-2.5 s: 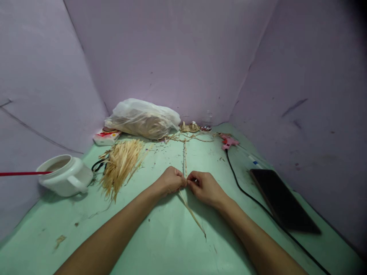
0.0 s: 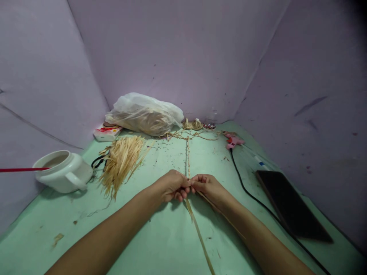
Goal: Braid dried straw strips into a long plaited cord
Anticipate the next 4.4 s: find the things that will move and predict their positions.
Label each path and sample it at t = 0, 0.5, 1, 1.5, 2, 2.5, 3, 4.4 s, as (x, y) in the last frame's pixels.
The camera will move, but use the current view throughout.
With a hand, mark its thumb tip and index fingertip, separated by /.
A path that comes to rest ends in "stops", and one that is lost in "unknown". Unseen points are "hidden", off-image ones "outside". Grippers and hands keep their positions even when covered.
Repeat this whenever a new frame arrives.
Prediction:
left hand: (192, 186)/(194, 190) (186, 188)/(187, 189) (187, 191)/(190, 192) (188, 189)/(189, 191) (184, 189)/(185, 195) (191, 200)/(188, 205) (189, 188)/(190, 189) (189, 189)/(187, 190)
right hand: (190, 184)/(192, 187) (196, 186)/(191, 187) (193, 197)/(191, 204) (189, 184)/(190, 186) (192, 186)/(193, 188) (190, 187)/(192, 188) (189, 185)/(192, 188) (195, 180)/(195, 183)

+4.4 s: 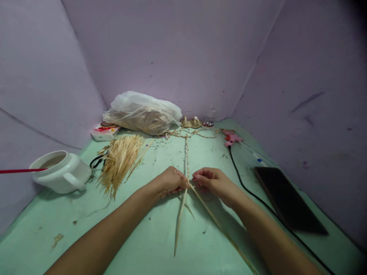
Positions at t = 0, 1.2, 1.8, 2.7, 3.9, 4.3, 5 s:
left hand: (188, 187)/(186, 187) (190, 194)/(187, 198) (186, 187)/(187, 189) (186, 189)/(186, 191) (187, 188)/(188, 188) stops
right hand: (193, 177)/(194, 180) (188, 187)/(191, 186) (187, 187)/(189, 187) (190, 197)/(189, 204) (194, 186)/(191, 189) (191, 184)/(197, 189) (191, 184)/(196, 191)

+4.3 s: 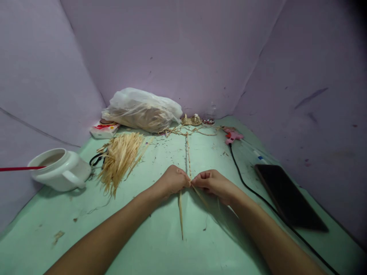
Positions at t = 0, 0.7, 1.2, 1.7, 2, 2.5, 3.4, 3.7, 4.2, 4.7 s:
right hand: (191, 182)/(198, 187) (191, 182)/(196, 189) (195, 185)/(194, 191) (192, 192)/(189, 196) (191, 184)/(195, 192) (192, 185)/(191, 187) (190, 186)/(191, 187) (188, 184)/(190, 186) (193, 186)/(189, 188) (190, 196)/(188, 201)

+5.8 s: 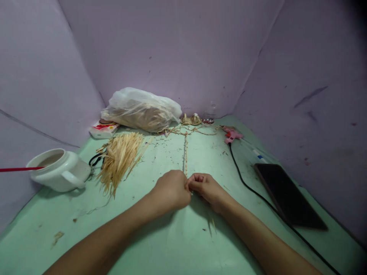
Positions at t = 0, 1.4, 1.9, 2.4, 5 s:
braided straw cord: (186, 167) (195, 159) (192, 156) (197, 144) (179, 146)
left hand: (185, 195)/(186, 198) (240, 225)/(241, 231) (229, 188)/(238, 193) (191, 143)/(191, 144) unknown
right hand: (189, 187)/(189, 187) (201, 172)/(202, 172) (200, 173)/(202, 173) (199, 141)/(199, 144) (191, 148)/(188, 150)

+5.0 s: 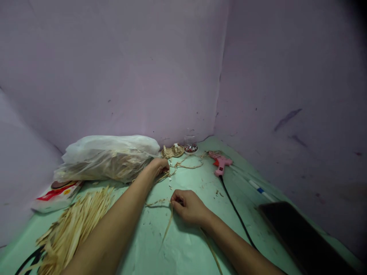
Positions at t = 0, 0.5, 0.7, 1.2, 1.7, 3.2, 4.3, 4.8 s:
braided straw cord: (158, 203) (158, 203) (155, 204) (159, 208) (163, 205) (199, 188) stops
right hand: (174, 204)/(171, 207) (174, 204)/(171, 206) (174, 205)/(170, 206) (173, 201)/(174, 204) (176, 191)/(176, 196) (183, 191)/(183, 194) (188, 187)/(188, 187) (189, 186)/(190, 186)

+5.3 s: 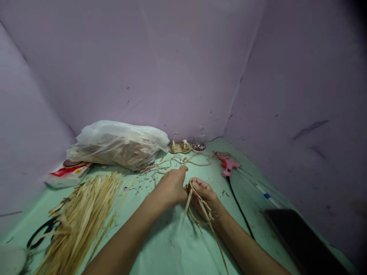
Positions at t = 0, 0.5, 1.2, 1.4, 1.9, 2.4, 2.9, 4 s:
braided straw cord: (202, 210) (204, 207) (199, 204) (196, 207) (177, 209) (173, 230) (170, 235) (171, 209)
left hand: (186, 188)/(188, 170) (183, 189)/(182, 186) (188, 192)/(183, 194) (188, 193)/(179, 195) (172, 181)/(174, 182) (175, 197)/(177, 196) (180, 198)/(183, 199) (175, 173)/(176, 172)
right hand: (193, 183)/(192, 185) (203, 178)/(205, 178) (193, 185)/(192, 188) (192, 184)/(192, 188) (196, 183)/(195, 186) (183, 208)/(178, 212) (180, 221)/(174, 220) (188, 188)/(187, 192)

